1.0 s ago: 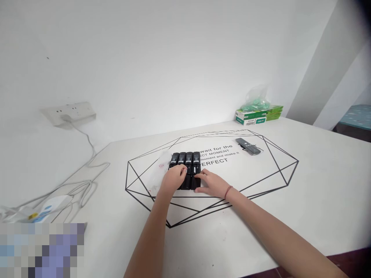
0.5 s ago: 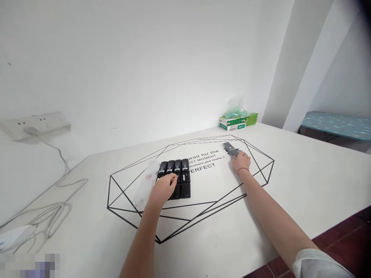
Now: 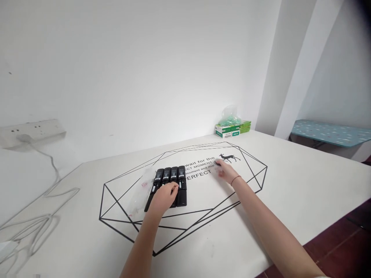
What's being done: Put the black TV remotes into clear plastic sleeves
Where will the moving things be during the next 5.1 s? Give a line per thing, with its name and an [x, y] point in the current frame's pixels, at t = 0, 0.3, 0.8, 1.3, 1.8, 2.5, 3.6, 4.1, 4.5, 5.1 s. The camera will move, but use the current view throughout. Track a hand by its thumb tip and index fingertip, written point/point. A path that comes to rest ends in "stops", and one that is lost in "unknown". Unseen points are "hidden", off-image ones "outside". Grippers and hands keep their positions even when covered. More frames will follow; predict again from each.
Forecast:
black TV remote: [206, 166] [183, 174] [169, 167] [170, 188] [181, 178] [182, 181] [188, 176] [189, 174] [190, 177] [201, 189]
clear plastic sleeve: [206, 166] [184, 174] [170, 167] [151, 171] [139, 193] [139, 192] [143, 194] stops
black battery cover: hidden hidden hidden hidden hidden hidden [195, 187] [195, 187] [208, 180] [208, 182]
left hand: [178, 187]/[180, 190] [181, 178]/[187, 178] [174, 174]/[177, 168] [145, 168]/[149, 162] [139, 183]/[137, 178] [144, 182]/[141, 178] [191, 180]/[194, 177] [192, 179]/[192, 175] [192, 180]/[191, 176] [208, 200]/[207, 199]

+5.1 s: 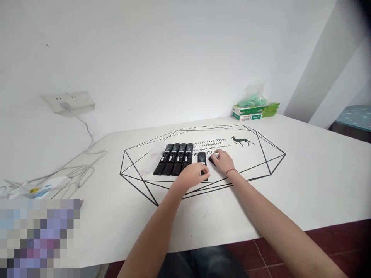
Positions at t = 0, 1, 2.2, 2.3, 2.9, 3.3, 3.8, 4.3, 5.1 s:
black TV remote: [202, 163] [197, 152] [196, 153] [196, 153] [196, 153] [196, 153] [196, 153] [195, 154] [198, 146]
black battery cover: [213, 160] [204, 167] [195, 170] [195, 170] [195, 169] [195, 169] [195, 169] [196, 160] [201, 155]
left hand: [207, 173]/[208, 173] [196, 158]/[195, 159] [187, 161]/[190, 160] [187, 161]/[190, 160] [187, 161]/[190, 160] [188, 161]/[190, 161] [188, 161]/[190, 161] [188, 160]/[190, 160] [190, 156]/[189, 152]
right hand: [214, 155]/[215, 153] [207, 173]/[204, 165] [197, 176]/[194, 166] [196, 175]/[193, 164] [204, 166]/[202, 161] [204, 167]/[202, 163] [195, 175]/[195, 163] [198, 165]/[197, 156] [198, 156]/[198, 154]

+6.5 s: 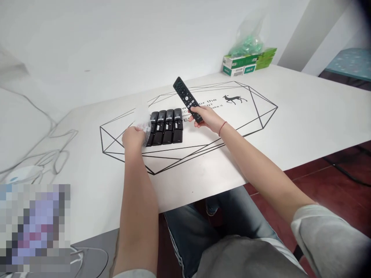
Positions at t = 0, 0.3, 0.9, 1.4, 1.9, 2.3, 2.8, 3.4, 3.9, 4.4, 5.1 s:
black TV remote: [188, 100] [181, 106] [169, 127] [167, 128] [159, 120] [171, 105] [180, 99] [177, 105] [208, 104] stops
clear plastic sleeve: [142, 120] [145, 118] [133, 119] [132, 117] [158, 119] [171, 104] [180, 98] [177, 105] [208, 104] stops
black battery cover: [177, 136] [177, 136] [177, 136] [177, 136] [177, 136] [177, 136] [177, 136] [177, 136] [177, 136] [177, 136] [186, 141]
left hand: [144, 134]/[142, 133] [145, 118]/[143, 117] [129, 119]/[124, 115] [134, 113]/[128, 110] [153, 113]/[159, 111] [178, 113]/[180, 113] [177, 112]/[183, 119] [179, 116]/[165, 108] [177, 119]/[174, 114] [163, 121]/[165, 117] [167, 125]/[172, 124]
right hand: [191, 108]/[190, 112] [185, 109]/[185, 118] [175, 131]/[179, 139] [172, 132]/[176, 140] [175, 133]/[171, 119] [183, 124]/[174, 111] [188, 117]/[180, 107] [192, 112]/[192, 105] [209, 111]/[209, 108] [180, 132]/[182, 117] [189, 150]/[183, 141]

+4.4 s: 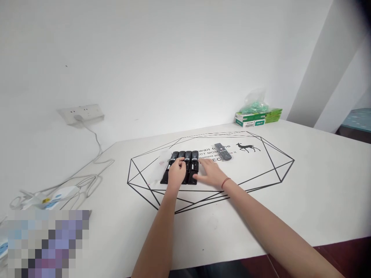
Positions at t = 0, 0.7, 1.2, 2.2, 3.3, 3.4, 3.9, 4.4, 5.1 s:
black TV remote: [195, 161] [198, 166] [197, 162] [197, 164] [197, 157] [196, 160] [196, 162] [186, 174] [187, 173]
clear plastic sleeve: [157, 168] [157, 168] [157, 168] [157, 168] [157, 168] [157, 168] [161, 165] [158, 161] [169, 154]
black battery cover: [193, 178] [202, 184] [200, 173] [203, 175] [202, 168] hidden hidden hidden hidden
left hand: [184, 162]/[185, 159] [187, 166]/[190, 164] [194, 168]/[197, 167] [199, 171]/[196, 163] [198, 163]/[195, 162] [184, 160]/[184, 160] [159, 169]/[158, 169] [155, 159]/[154, 160] [171, 155]/[166, 156]
right hand: [197, 174]/[200, 160] [204, 193]/[199, 183] [200, 178]/[196, 170] [201, 169]/[203, 174] [196, 173]/[197, 164] [197, 170]/[197, 168] [197, 169]/[197, 170] [189, 179]/[189, 184] [189, 178]/[190, 183]

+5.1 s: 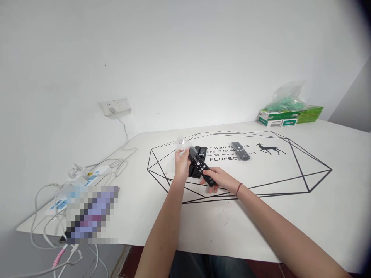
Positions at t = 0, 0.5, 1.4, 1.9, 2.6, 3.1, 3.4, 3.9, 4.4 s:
black TV remote: [202, 167] [193, 160] [212, 149] [214, 142] [227, 149] [230, 151] stops
black TV remote: [203, 154] [203, 154] [203, 154] [203, 154] [203, 154] [203, 154] [203, 154] [207, 161] [206, 145]
clear plastic sleeve: [185, 148] [193, 160] [212, 149] [214, 142] [227, 149] [230, 151] stops
black battery cover: [197, 174] [197, 174] hidden hidden hidden hidden [197, 172] [209, 188] [214, 167]
left hand: [187, 149]/[182, 149] [191, 152]/[193, 149] [215, 157]/[220, 159] [207, 151]/[213, 157] [210, 158]/[206, 153] [205, 157]/[205, 154] [191, 154]/[191, 149] [209, 166]/[203, 165] [211, 163]/[208, 156]
right hand: [203, 172]/[203, 177] [205, 175]/[202, 162] [215, 164]/[211, 151] [222, 160]/[211, 152] [231, 156]/[227, 154] [225, 161]/[229, 154] [193, 179]/[195, 163] [210, 198]/[204, 185] [218, 182]/[213, 171]

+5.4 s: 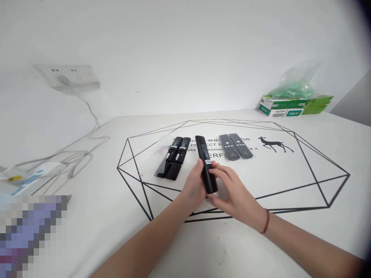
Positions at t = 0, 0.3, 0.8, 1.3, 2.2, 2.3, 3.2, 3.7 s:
black TV remote: [206, 164] [226, 166] [223, 171] [217, 177] [204, 190] [207, 188] [212, 173] [203, 168]
clear plastic sleeve: [155, 157] [155, 157] [158, 155] [161, 154] [168, 152] [168, 151] [185, 134] [201, 166]
left hand: [203, 159]/[215, 162] [183, 151]/[183, 146] [155, 154]/[152, 154] unknown
right hand: [213, 192]/[210, 174] [220, 183]/[220, 174] [223, 188]/[218, 178] [223, 196]/[215, 182] [223, 208]/[212, 189] [223, 206]/[214, 186] [217, 190]/[215, 176] [216, 196]/[217, 172]

